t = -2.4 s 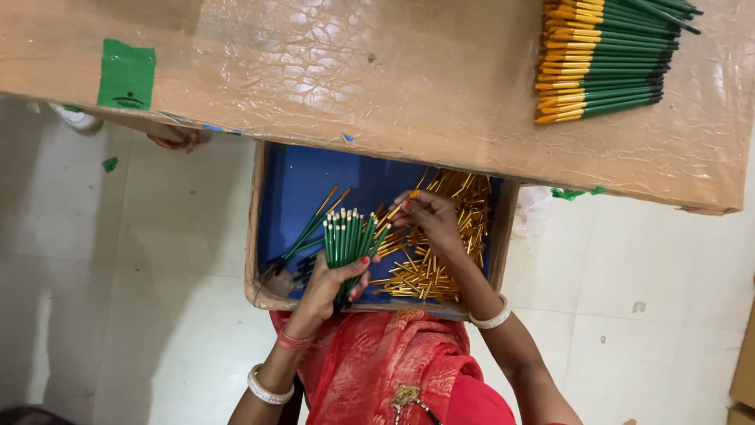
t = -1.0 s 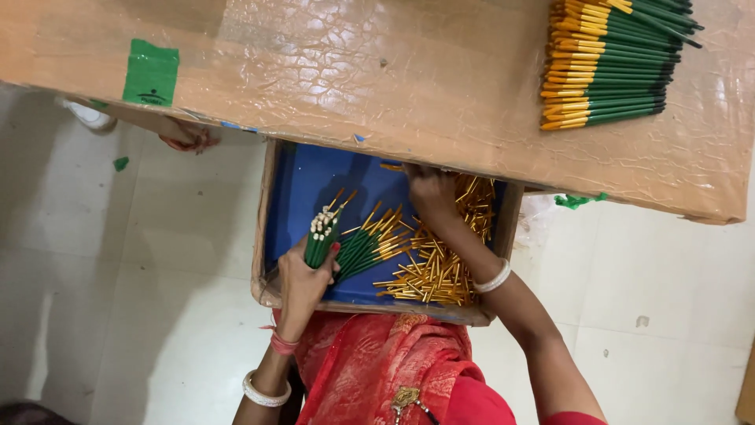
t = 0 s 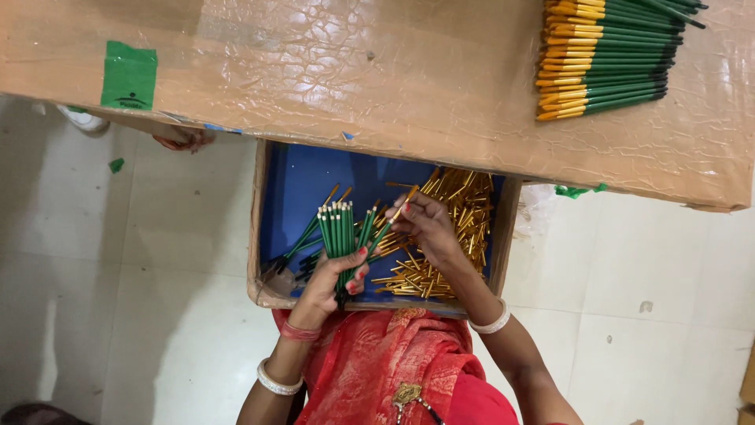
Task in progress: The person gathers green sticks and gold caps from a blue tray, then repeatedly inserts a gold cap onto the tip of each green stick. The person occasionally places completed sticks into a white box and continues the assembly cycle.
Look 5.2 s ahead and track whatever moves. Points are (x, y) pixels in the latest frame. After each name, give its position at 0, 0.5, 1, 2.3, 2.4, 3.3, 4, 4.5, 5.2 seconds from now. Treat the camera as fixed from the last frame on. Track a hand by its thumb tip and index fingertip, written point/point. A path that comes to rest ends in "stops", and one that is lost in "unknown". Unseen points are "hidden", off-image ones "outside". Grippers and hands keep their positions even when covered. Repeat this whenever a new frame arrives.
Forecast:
bundle of green sticks: (342, 238) (358, 257) (327, 238) (343, 243) (352, 252) (364, 249) stops
gold brush cap: (403, 205) (390, 212) hidden hidden hidden hidden hidden hidden hidden
gold brush cap: (400, 184) (400, 184) (400, 184) (395, 214) (386, 213) hidden hidden hidden hidden
gold brush cap: hidden hidden hidden hidden hidden hidden hidden (444, 208) (432, 226)
left hand: (364, 250)/(371, 247) (350, 274)/(355, 242) (320, 257)/(316, 228) (368, 253)/(368, 250) (356, 259)/(352, 242) (387, 266)/(389, 254) (383, 258)/(383, 255) (386, 262)/(390, 267) (381, 269)/(390, 274)
right hand: (406, 206)/(399, 202) (388, 220)/(381, 219) (411, 185)/(409, 179) (392, 219)/(384, 223) (385, 218)/(377, 218) (437, 235)/(437, 223) (447, 212)/(449, 200) (449, 209)/(447, 197) (432, 222)/(427, 219)

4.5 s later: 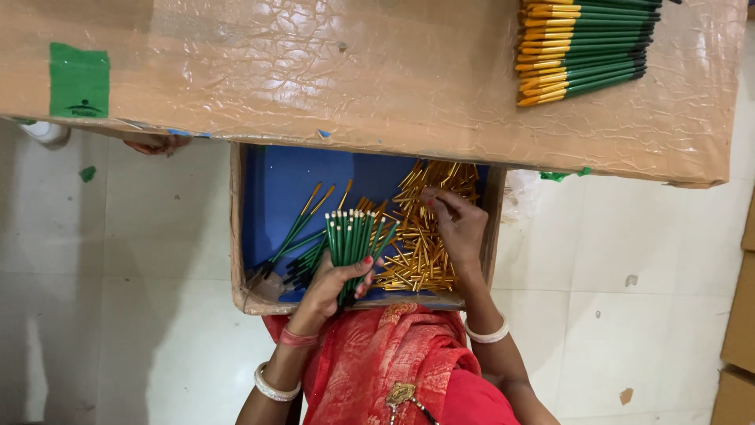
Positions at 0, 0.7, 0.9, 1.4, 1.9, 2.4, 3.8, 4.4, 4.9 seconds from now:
bundle of green sticks: (350, 244) (349, 246) (349, 246) (349, 245) (336, 248) (322, 243) (353, 247) (361, 241) (369, 247)
gold brush cap: (427, 198) (416, 217) (416, 217) (417, 219) hidden hidden hidden hidden hidden
left hand: (371, 257)/(376, 262) (367, 265)/(377, 269) (367, 266)/(377, 270) (368, 264)/(376, 269) (322, 270)/(319, 239) (349, 256)/(351, 247) (375, 263)/(379, 250) (386, 253)/(392, 256) (388, 266)/(393, 261)
right hand: (433, 199)/(429, 187) (416, 214)/(411, 211) (417, 213)/(411, 212) (419, 217)/(414, 215) (387, 194)/(384, 183) (400, 205)/(399, 199) (456, 208)/(451, 199) (452, 225)/(456, 216) (446, 228)/(440, 226)

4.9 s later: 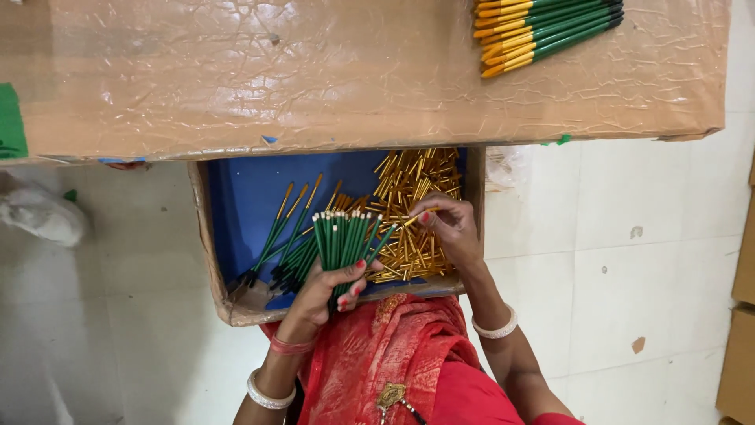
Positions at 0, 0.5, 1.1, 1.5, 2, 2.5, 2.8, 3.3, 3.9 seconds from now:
bundle of green sticks: (341, 246) (339, 248) (342, 250) (346, 267) (307, 241) (266, 255) (322, 254) (331, 254) (335, 253)
gold brush cap: (419, 216) (408, 219) (408, 228) (382, 226) hidden hidden hidden hidden hidden
gold brush cap: hidden hidden hidden hidden hidden (426, 190) (413, 204) (403, 211) (405, 222)
green stick: (374, 253) (373, 256) (376, 261) (345, 253) hidden hidden hidden hidden hidden
green stick: hidden hidden hidden hidden hidden hidden (360, 251) (367, 256) (371, 269)
left hand: (362, 263)/(369, 256) (363, 265)/(372, 268) (360, 269)/(372, 275) (334, 279)/(341, 248) (329, 247)/(335, 239) (277, 254)/(279, 236) (347, 261)/(351, 253) (354, 269)/(356, 266) (354, 277)/(364, 285)
right hand: (419, 215)/(414, 214) (410, 214)/(407, 211) (410, 222)/(404, 225) (403, 209)/(396, 200) (426, 200)/(409, 189) (424, 197)/(418, 191) (410, 210)/(404, 203) (403, 213)/(399, 205) (405, 225)/(401, 224)

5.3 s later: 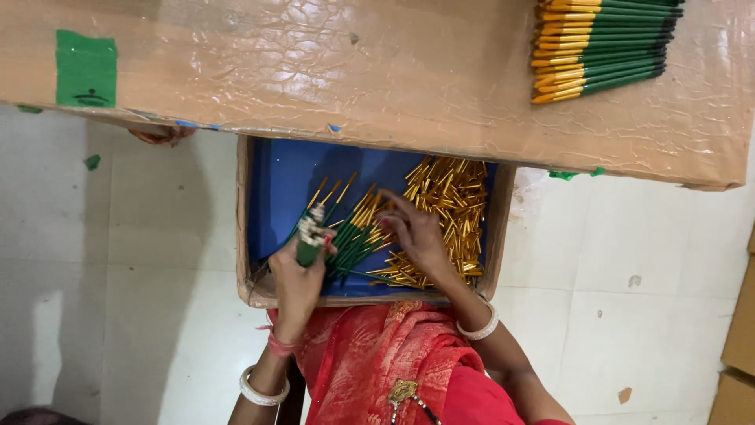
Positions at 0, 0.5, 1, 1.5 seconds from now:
bundle of green sticks: (310, 242) (348, 243) stops
green stick: hidden (368, 242) (376, 251) (378, 255)
left hand: (316, 253)/(317, 225) (371, 259)/(377, 249) (368, 258)/(376, 261) (366, 261)/(380, 269)
right hand: (387, 215)/(381, 193) (406, 208)/(400, 201) (411, 205)/(406, 199) (412, 210)/(408, 206)

